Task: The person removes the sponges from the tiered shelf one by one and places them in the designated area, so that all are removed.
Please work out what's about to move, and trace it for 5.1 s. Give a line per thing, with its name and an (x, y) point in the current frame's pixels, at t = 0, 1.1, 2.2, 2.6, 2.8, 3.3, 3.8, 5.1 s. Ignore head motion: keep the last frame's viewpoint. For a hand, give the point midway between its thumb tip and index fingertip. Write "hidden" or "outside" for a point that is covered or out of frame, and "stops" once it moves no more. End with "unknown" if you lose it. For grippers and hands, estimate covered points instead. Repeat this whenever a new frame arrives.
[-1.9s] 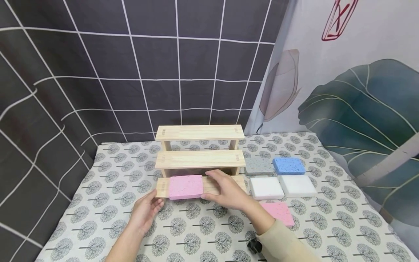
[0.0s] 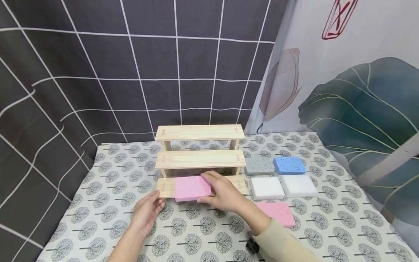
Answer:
pink sponge: (192, 188) (219, 193) (244, 193) (253, 194) (258, 194) (265, 197) (276, 200) (299, 204)
right hand: (201, 187) (229, 191) (254, 193) (262, 194) (267, 194) (276, 197) (286, 200) (309, 205)

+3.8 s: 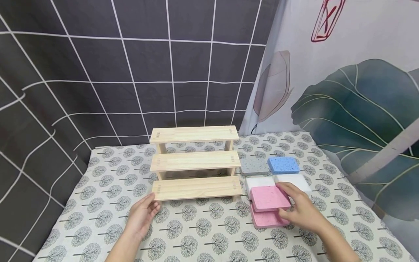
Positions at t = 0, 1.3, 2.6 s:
pink sponge: (270, 199) (294, 203) hidden
right hand: (281, 199) (303, 203) unknown

